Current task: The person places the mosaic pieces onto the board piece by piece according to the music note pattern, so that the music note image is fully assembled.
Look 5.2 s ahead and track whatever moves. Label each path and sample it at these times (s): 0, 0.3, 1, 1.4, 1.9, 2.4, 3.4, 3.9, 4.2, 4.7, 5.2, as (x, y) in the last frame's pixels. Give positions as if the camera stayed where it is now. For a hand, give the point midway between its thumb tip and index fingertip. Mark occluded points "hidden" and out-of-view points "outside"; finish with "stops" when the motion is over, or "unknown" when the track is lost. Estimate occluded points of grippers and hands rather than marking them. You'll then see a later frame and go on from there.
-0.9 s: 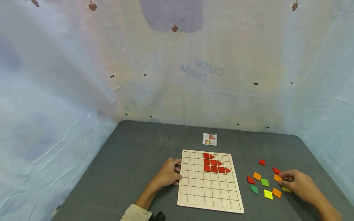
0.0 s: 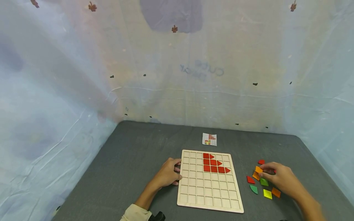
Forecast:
orange square tile: (259, 170) (247, 167) (228, 164) (221, 166) (216, 170) (211, 174) (207, 175) stops
right hand: (257, 174) (246, 171) (226, 168) (219, 169) (214, 173) (209, 177) (206, 177) (205, 176) (207, 176) (221, 170) (241, 169)

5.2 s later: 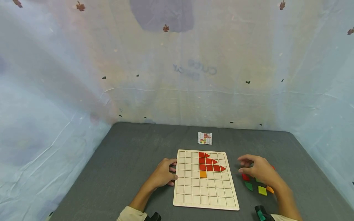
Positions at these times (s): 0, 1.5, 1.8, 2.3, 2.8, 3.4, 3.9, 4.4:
light green square tile: (259, 180) (258, 176) (259, 175) (258, 170) (248, 168) (236, 167) (224, 170) (214, 174)
right hand: (236, 167) (257, 177) (259, 177) (258, 173) (248, 171) (235, 170) (223, 174) (213, 177)

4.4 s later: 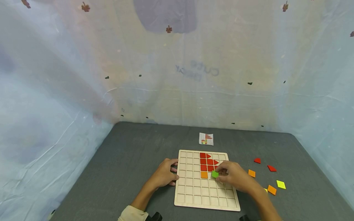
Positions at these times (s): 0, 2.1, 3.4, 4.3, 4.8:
light green square tile: (215, 174) (204, 182) stops
right hand: (214, 178) (204, 185) (227, 171) (246, 169) (250, 173)

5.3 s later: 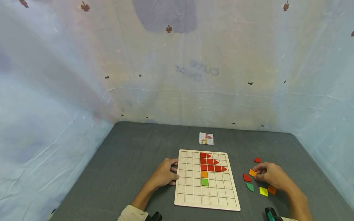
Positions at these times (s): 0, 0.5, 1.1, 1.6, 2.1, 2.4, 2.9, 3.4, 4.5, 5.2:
orange square tile: (253, 173) (250, 171) (235, 172) (224, 175) (213, 180) (210, 182) (205, 187) (205, 191) stops
right hand: (252, 175) (249, 173) (233, 174) (222, 178) (211, 183) (208, 185) (204, 190) (204, 194) (211, 181) (230, 174)

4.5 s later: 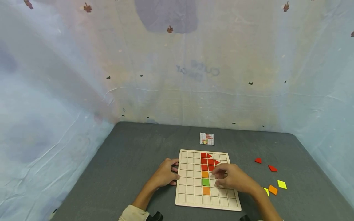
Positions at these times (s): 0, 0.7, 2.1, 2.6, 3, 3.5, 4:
red quarter-circle tile: hidden hidden (252, 181) (252, 180) (250, 179) (238, 180) (227, 184)
right hand: (212, 181) (231, 174) (249, 182) (250, 183) (247, 181) (234, 183) (223, 186)

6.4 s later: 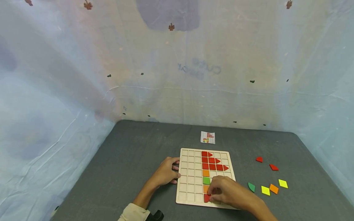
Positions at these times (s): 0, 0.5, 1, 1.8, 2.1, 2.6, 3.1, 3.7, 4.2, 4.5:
right hand: (206, 200) (206, 198) (210, 192) (227, 182) (237, 177) (257, 174) (273, 176) (281, 181) (283, 187) (283, 187)

